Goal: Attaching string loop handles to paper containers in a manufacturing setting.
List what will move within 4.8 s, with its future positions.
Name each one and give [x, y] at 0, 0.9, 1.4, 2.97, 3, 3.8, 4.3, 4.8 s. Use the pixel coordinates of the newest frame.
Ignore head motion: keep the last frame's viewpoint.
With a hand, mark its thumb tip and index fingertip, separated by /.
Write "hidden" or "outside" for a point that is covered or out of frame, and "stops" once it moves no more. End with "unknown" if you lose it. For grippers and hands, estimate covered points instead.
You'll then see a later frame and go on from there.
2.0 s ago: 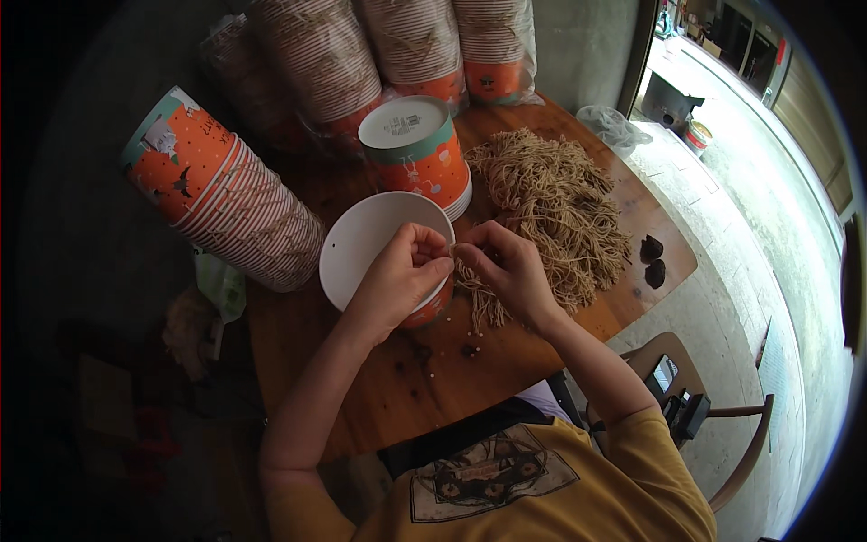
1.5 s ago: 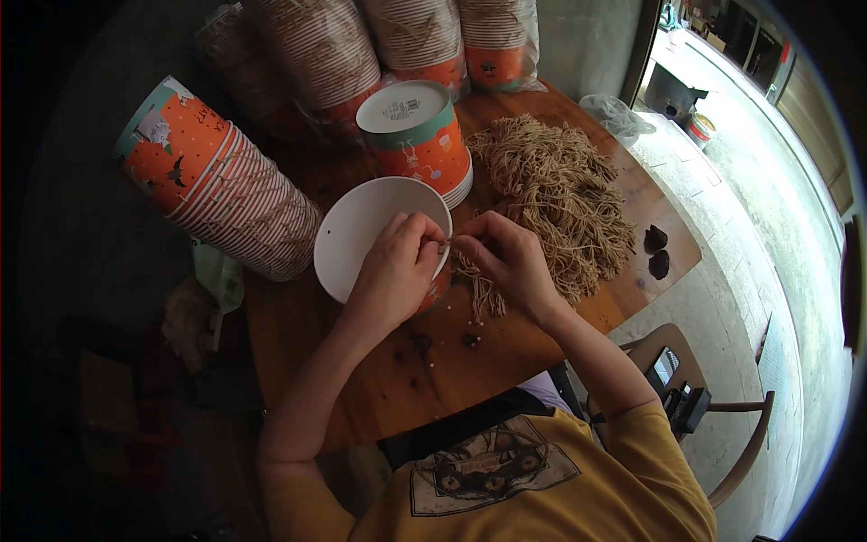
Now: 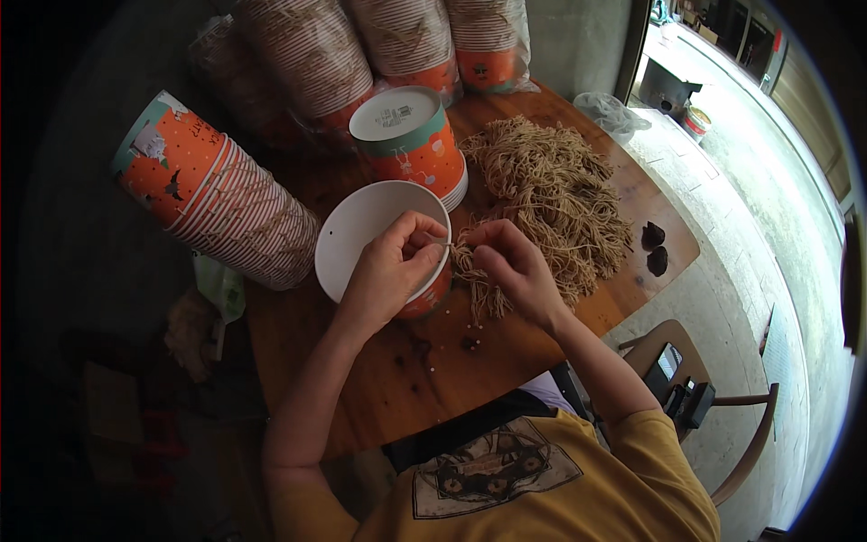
orange paper bucket with white interior: [383, 249] [383, 249] [384, 249] [378, 249] [378, 247] [355, 236] [354, 244] [360, 243]
tan twine handle string: [455, 247] [453, 252] [449, 252] [392, 284] [392, 280] [395, 237] [414, 226] [395, 240]
left hand: [437, 248]/[437, 239] [430, 244]/[427, 243] [430, 244]/[427, 243] [398, 287]/[395, 280] [390, 287]/[388, 280] [292, 244]/[297, 229] [355, 292]/[358, 270] [447, 295]/[446, 283]
right hand: [477, 251]/[474, 243] [470, 255]/[470, 256] [455, 259]/[455, 256] [403, 261]/[416, 277] [408, 255]/[418, 268] [580, 171]/[562, 170] [486, 199]/[470, 202] [442, 274]/[407, 236]

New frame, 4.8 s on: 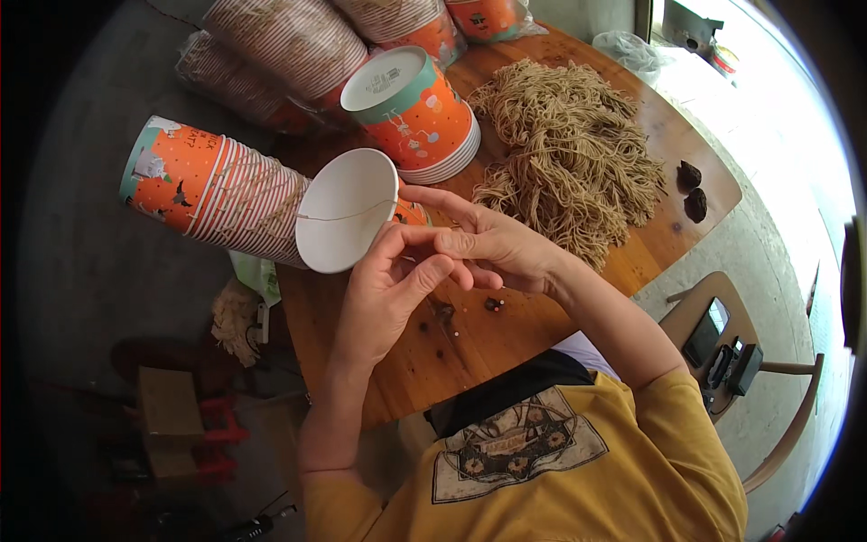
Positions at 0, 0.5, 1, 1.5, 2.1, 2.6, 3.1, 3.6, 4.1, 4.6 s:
orange paper bucket with white interior: [358, 211] [361, 208] [367, 207] [371, 207] [370, 209] [369, 209] [359, 225] [353, 227] [338, 234] [339, 233]
tan twine handle string: [390, 203] [391, 212] [394, 183] [391, 190] [389, 191] [392, 191] [397, 199] [382, 202] [382, 186] [377, 192]
left hand: [448, 255]/[450, 242] [414, 235]/[406, 239] [390, 224]/[385, 208] [384, 234]/[391, 199] [386, 236]/[394, 200] [388, 210]/[401, 199] [382, 200]/[386, 208] [362, 191]/[367, 200] [370, 180]/[378, 185] [384, 192]/[388, 192]
right hand: [441, 232]/[412, 197] [433, 239]/[428, 238] [434, 214]/[434, 206] [425, 215]/[429, 207] [416, 215]/[421, 207] [413, 214]/[415, 205] [414, 221]/[420, 207] [406, 203]/[410, 184] [394, 197]/[398, 190] [382, 189]/[386, 191]

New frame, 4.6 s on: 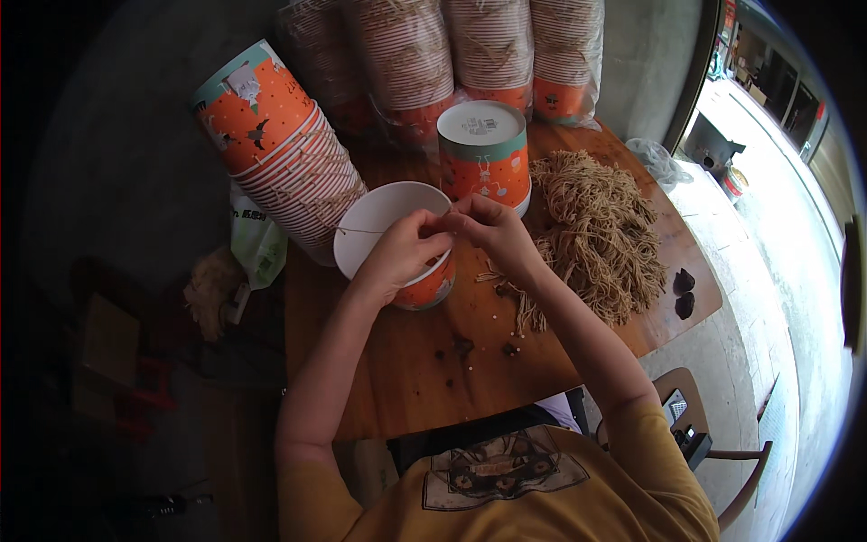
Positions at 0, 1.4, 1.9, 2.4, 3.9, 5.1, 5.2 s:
orange paper bucket with white interior: [394, 244] [414, 245] [420, 249] [419, 249] [424, 253] [417, 264] [416, 263]
tan twine handle string: [440, 221] [475, 223] [453, 258] [475, 243] [481, 252] [471, 252] [470, 254]
left hand: [447, 223]/[446, 224] [471, 226]/[475, 227] [473, 232]/[479, 228] [472, 235]/[474, 228] [473, 254]/[470, 216] [467, 238]/[465, 217] [461, 239]/[460, 224]
right hand: [450, 220]/[449, 223] [493, 230]/[500, 219] [472, 259]/[481, 249] [490, 257]/[484, 244] [493, 241]/[495, 234] [482, 254]/[490, 247] [483, 252]/[489, 247]

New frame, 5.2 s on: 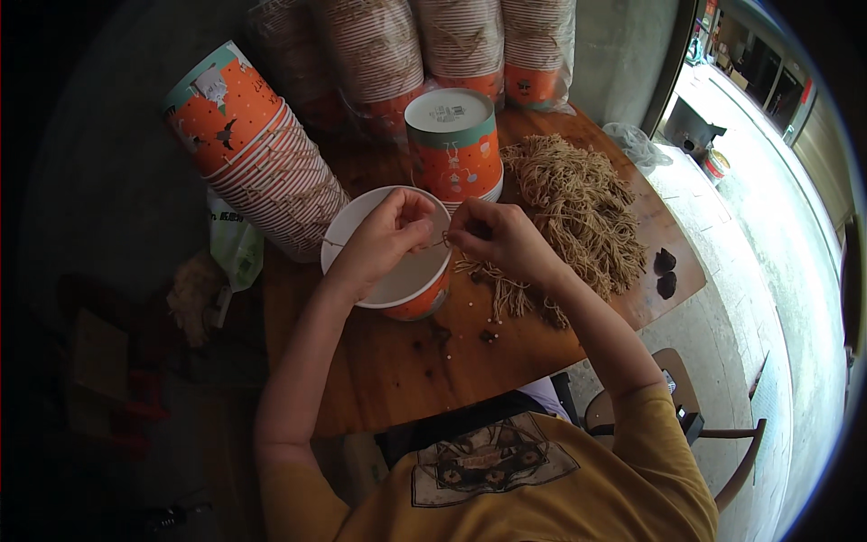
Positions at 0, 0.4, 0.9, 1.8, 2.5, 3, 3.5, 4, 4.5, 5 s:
tan twine handle string: [442, 241] [444, 237] [382, 242] [375, 241] [363, 239] [366, 239] [368, 240] [372, 239] [373, 238] [381, 240]
left hand: [432, 227]/[431, 211] [442, 242]/[442, 231] [440, 243]/[436, 236] [444, 245]/[443, 228] [441, 234]/[434, 221] [445, 232]/[434, 222] [445, 235]/[437, 228] [448, 234]/[440, 228] [448, 233]/[441, 227] [453, 251]/[446, 243]

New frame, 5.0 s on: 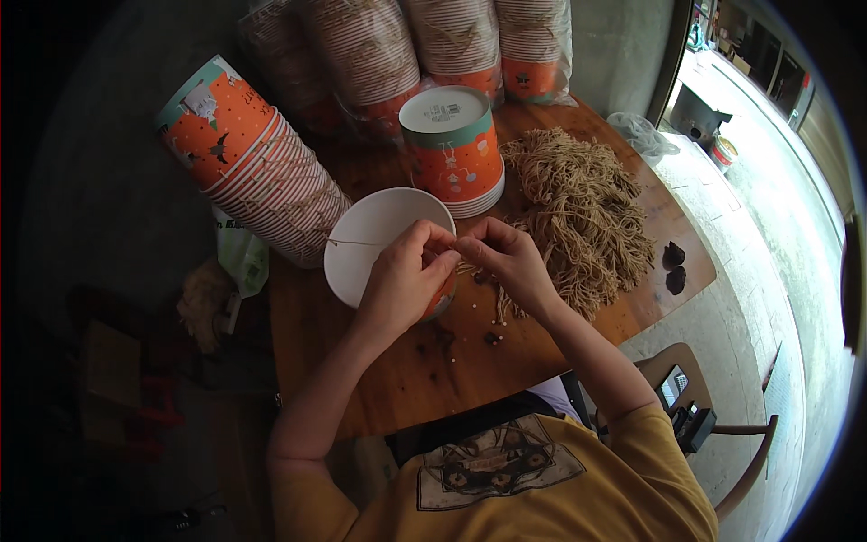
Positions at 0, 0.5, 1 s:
left hand: [453, 253]/[445, 245] [441, 239]/[441, 243] [445, 237]/[447, 243]

